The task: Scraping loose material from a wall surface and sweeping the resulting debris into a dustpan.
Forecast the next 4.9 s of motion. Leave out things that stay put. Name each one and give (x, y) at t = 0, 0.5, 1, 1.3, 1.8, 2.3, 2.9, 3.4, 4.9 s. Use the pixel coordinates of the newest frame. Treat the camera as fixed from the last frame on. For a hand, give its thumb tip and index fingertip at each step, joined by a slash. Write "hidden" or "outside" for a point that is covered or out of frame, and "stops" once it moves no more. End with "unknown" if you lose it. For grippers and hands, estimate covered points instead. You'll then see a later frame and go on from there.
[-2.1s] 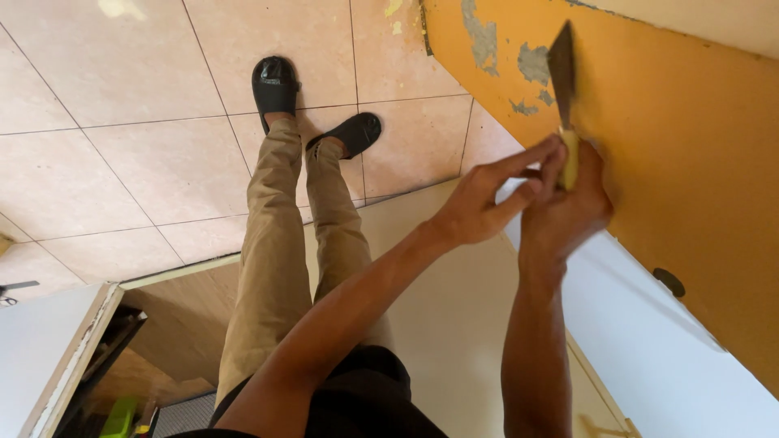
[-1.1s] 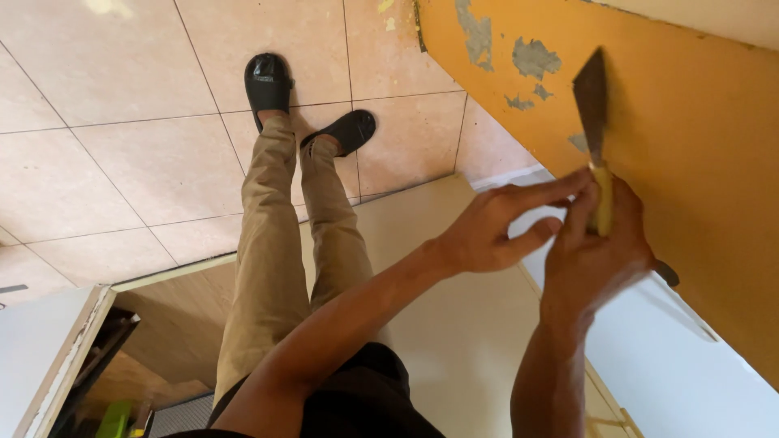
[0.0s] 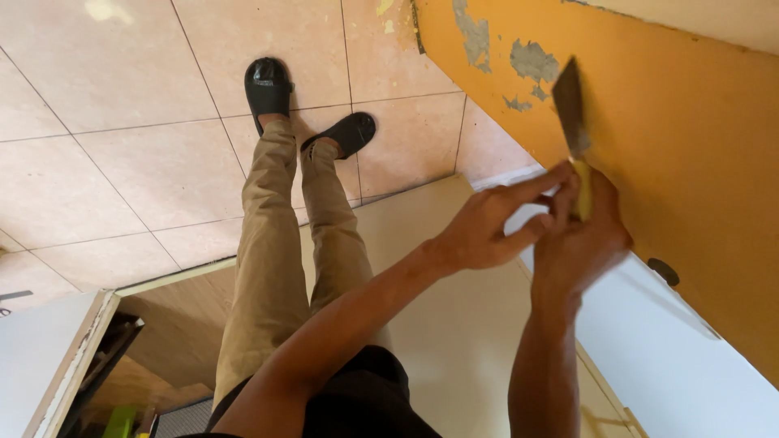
putty knife with yellow handle: (576, 140) (571, 144) (550, 116) (549, 78) (567, 98) (535, 80) (507, 81) (499, 75) (509, 122)
left hand: (551, 221)/(565, 166) (549, 217)/(561, 162) (536, 190)/(540, 137) (537, 154)/(541, 102) (548, 176)/(558, 118) (520, 147)/(517, 103) (505, 133)/(495, 101) (495, 116)/(489, 90) (502, 174)/(496, 140)
right hand: (574, 177)/(584, 167) (571, 173)/(577, 166) (545, 148)/(552, 144) (550, 104)/(557, 104) (567, 126)/(571, 129) (523, 106)/(532, 112) (502, 106)/(512, 120) (498, 97)/(508, 110) (506, 153)/(512, 165)

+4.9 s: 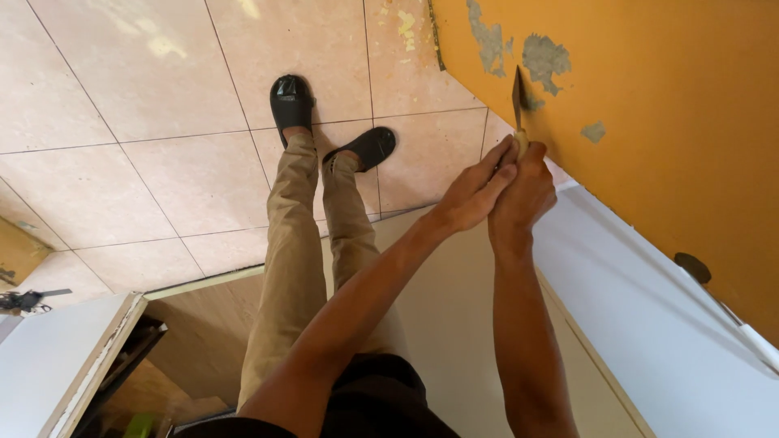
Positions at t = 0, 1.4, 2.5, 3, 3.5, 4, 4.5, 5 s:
putty knife with yellow handle: (519, 117) outside outside outside outside outside outside outside
left hand: (511, 169)/(506, 137) (4, 360)/(1, 306) outside outside outside outside outside outside
right hand: (516, 149)/(522, 162) (130, 307)/(147, 275) outside outside outside outside outside outside

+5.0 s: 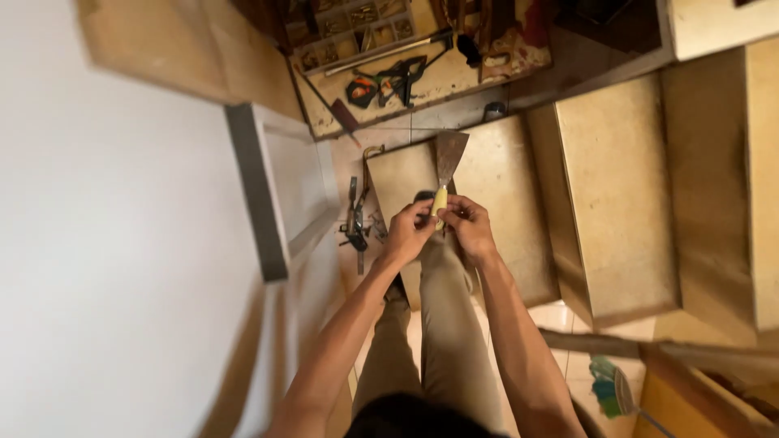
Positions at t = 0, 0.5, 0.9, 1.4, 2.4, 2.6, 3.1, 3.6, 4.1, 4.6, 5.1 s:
putty knife with yellow handle: (444, 180) (443, 79) (437, 71) (442, 66) hidden hidden hidden hidden hidden hidden hidden
broom with blue handle and green bristles: (640, 412) (640, 412) (640, 412) (640, 412) (640, 412) (640, 412) (640, 412) (640, 412) (637, 408) (581, 399) (538, 395)
left hand: (436, 220)/(433, 199) (431, 123)/(431, 109) (422, 115)/(421, 103) (422, 201)/(425, 190) outside/(501, 430) outside outside outside outside outside outside
right hand: (441, 212)/(439, 201) (436, 117)/(435, 112) (433, 114)/(436, 100) (457, 193)/(456, 184) outside outside outside outside outside outside outside

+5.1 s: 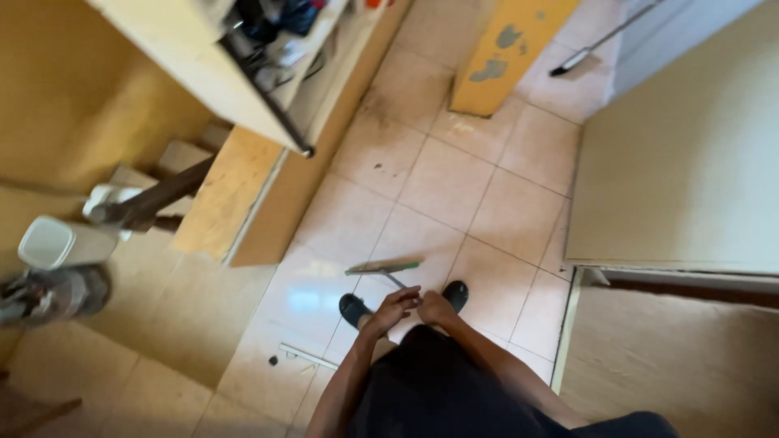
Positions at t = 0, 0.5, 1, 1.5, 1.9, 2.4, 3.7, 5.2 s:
broom with blue handle and green bristles: (396, 281) (437, 242) (471, 232) (444, 201) (433, 145) (431, 93) (390, 196) (423, 166)
left hand: (414, 299)/(420, 286) (496, 302)/(510, 293) (515, 286)/(527, 278) (485, 206)/(493, 194) (463, 143)/(467, 129) (465, 51)/(450, 54) (451, 159)/(432, 160) (466, 142)/(452, 140)
right hand: (419, 301)/(426, 300) (492, 300)/(486, 307) (518, 277)/(517, 285) (488, 202)/(480, 208) (466, 125)/(461, 123) (445, 63)/(449, 61) (435, 163)/(434, 155) (454, 133)/(452, 129)

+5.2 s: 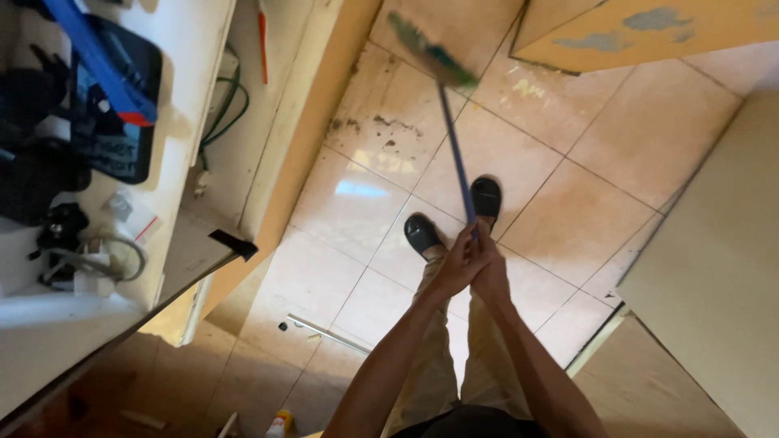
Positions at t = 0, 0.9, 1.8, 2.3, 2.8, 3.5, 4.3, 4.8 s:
broom with blue handle and green bristles: (454, 144) (389, 161) (444, 162) (429, 189) (397, 237) (613, 226) (683, 162) (589, 221)
left hand: (490, 255)/(475, 222) (400, 243)/(401, 232) (476, 263)/(458, 239) (455, 274)/(442, 251) (442, 328)/(427, 308) (622, 348)/(583, 297) (671, 249)/(635, 214) (575, 324)/(547, 292)
right hand: (472, 242)/(474, 224) (396, 236)/(405, 212) (458, 248)/(466, 217) (438, 261)/(441, 246) (420, 315)/(424, 294) (593, 313)/(604, 295) (658, 212)/(668, 197) (566, 302)/(584, 283)

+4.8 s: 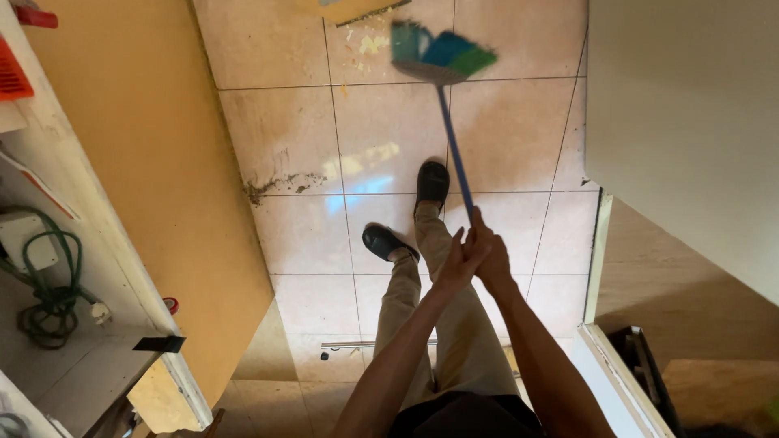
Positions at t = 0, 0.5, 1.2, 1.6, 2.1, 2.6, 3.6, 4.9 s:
broom with blue handle and green bristles: (453, 144) (394, 154) (405, 201) (423, 145) (344, 187) (420, 166) (381, 185) (382, 195)
left hand: (488, 250)/(464, 228) (469, 265)/(439, 220) (480, 328)/(454, 275) (449, 241)/(424, 210) (393, 270)/(379, 244) (460, 277)/(444, 236) (449, 296)/(425, 263) (398, 297)/(383, 270)
right hand: (469, 234)/(478, 207) (443, 256)/(443, 220) (443, 293)/(447, 263) (423, 221)/(436, 199) (373, 258)/(376, 241) (434, 256)/(445, 229) (418, 274)/(422, 244) (393, 268)/(397, 253)

